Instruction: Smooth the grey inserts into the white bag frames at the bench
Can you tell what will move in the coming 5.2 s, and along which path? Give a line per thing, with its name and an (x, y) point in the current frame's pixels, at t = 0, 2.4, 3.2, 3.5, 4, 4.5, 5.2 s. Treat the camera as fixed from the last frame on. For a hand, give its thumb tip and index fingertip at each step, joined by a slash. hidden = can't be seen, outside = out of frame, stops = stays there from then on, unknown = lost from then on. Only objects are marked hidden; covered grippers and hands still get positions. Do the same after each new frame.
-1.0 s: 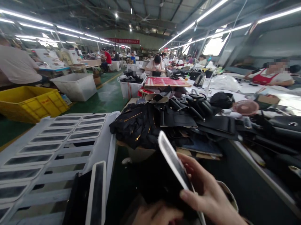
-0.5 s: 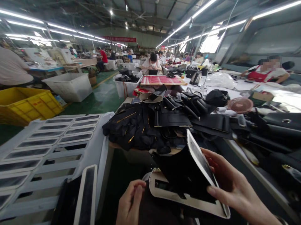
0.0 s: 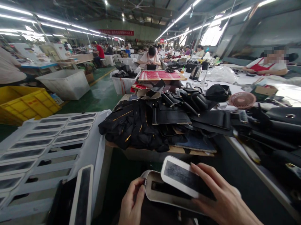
white-edged oblong panel with grey insert: (189, 181) (184, 195) (185, 192) (186, 195) stops
black leather bag body with pale lining: (172, 201) (165, 214) (158, 208) (157, 211) (157, 210) (156, 208) (155, 207)
left hand: (143, 185)/(144, 181) (142, 178)/(152, 174) (143, 176)/(152, 172) (143, 177)/(152, 172) (144, 177)/(152, 171) (144, 176)/(152, 172) (146, 177)/(152, 172)
right hand: (200, 192)/(193, 166) (178, 199)/(171, 194) (164, 193)/(154, 186) (162, 194)/(153, 188) (162, 192)/(152, 185) (164, 191)/(154, 184) (164, 191)/(156, 186)

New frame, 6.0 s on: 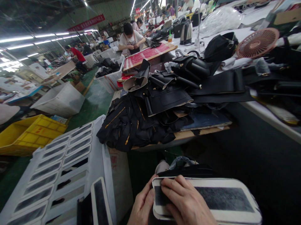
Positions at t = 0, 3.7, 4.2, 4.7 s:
white-edged oblong panel with grey insert: (206, 201) (221, 202) (208, 194) (209, 196)
black leather bag body with pale lining: (169, 222) outside (241, 224) outside
left hand: (153, 188)/(157, 176) (247, 182)/(259, 192) (237, 183)/(247, 186) (245, 187)/(257, 194)

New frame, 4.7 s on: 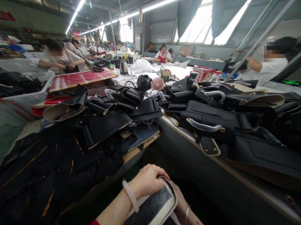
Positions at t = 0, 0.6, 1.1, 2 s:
white-edged oblong panel with grey insert: (150, 209) (148, 209) (147, 212) (139, 219)
black leather bag body with pale lining: (171, 218) (172, 218) (170, 220) outside
left hand: (164, 182)/(171, 182) (165, 183)/(169, 182) (161, 185)/(168, 185) (159, 190)/(165, 175)
right hand: (163, 180)/(165, 186) (170, 181)/(167, 185) (164, 186)/(163, 186) (162, 184)/(156, 184)

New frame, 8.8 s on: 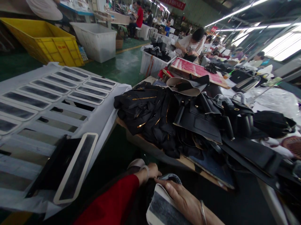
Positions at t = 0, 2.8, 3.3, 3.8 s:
white-edged oblong panel with grey insert: (168, 213) outside outside outside
black leather bag body with pale lining: (151, 193) outside outside outside
left hand: (161, 173)/(158, 173) outside outside outside

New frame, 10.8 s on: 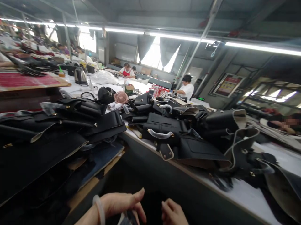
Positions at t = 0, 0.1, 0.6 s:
white-edged oblong panel with grey insert: (125, 220) (125, 219) outside
right hand: (159, 197)/(162, 210) (167, 195)/(171, 209) (134, 142)/(133, 138)

